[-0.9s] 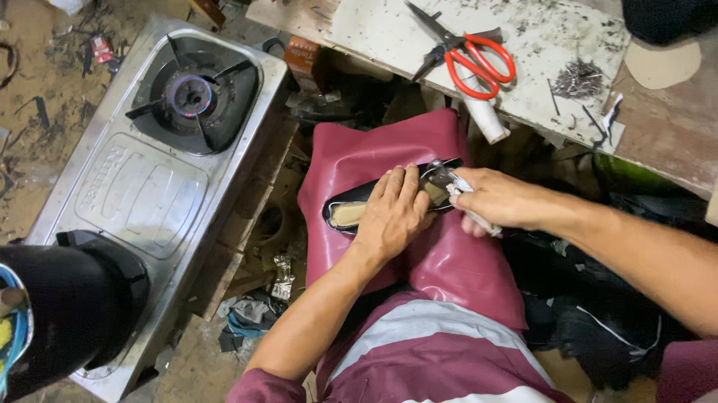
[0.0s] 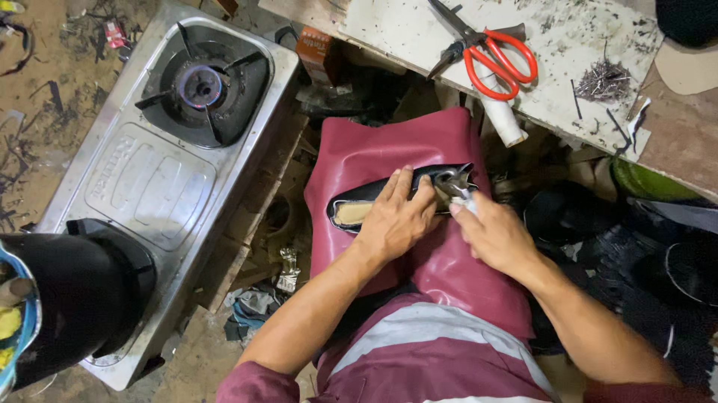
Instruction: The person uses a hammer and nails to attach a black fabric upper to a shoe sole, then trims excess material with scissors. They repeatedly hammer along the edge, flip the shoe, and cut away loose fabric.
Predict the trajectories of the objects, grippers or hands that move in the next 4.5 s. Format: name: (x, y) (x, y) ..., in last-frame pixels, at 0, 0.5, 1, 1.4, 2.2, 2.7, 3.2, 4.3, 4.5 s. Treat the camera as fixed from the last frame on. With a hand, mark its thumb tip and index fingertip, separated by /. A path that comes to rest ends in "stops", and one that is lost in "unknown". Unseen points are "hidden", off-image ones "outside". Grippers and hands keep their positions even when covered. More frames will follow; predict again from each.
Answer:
black shoe on wooden last: (395, 195) (398, 201) (391, 166) (386, 174) (386, 171) (389, 171) (390, 172) (371, 212) (362, 190)
lasting pliers with white-wrapped handle: (462, 198) (515, 210) (442, 237) (386, 239) (388, 223) (386, 228) (412, 221) (444, 249) (443, 209)
left hand: (434, 214)/(428, 189) (446, 203)/(446, 166) (361, 187)/(337, 158) (352, 226)/(341, 202) (349, 221)/(346, 193) (359, 205)/(355, 180) (357, 222)/(346, 182) (329, 206)/(330, 195) (304, 207)/(319, 182)
right hand: (456, 209)/(466, 222) (496, 216)/(510, 187) (432, 251)/(425, 249) (388, 254)/(376, 233) (394, 234)/(385, 214) (389, 239)/(385, 224) (409, 230)/(415, 223) (433, 250)/(429, 222) (418, 213)/(427, 185)

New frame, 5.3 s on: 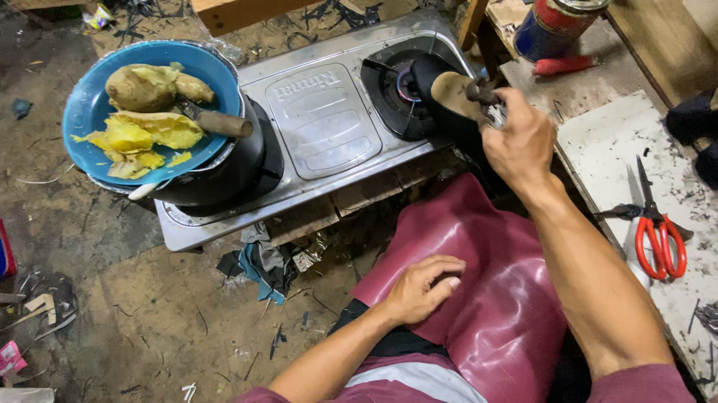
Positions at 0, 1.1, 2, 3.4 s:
black shoe on wooden last: (452, 103) (513, 383) (483, 352) (507, 367)
lasting pliers with white-wrapped handle: (490, 106) outside outside (548, 398)
left hand: (452, 283)/(459, 269) (518, 398)/(541, 339) (503, 344)/(506, 306) (526, 352)/(535, 315)
right hand: (494, 121)/(497, 95) outside outside (545, 399)/(537, 381)

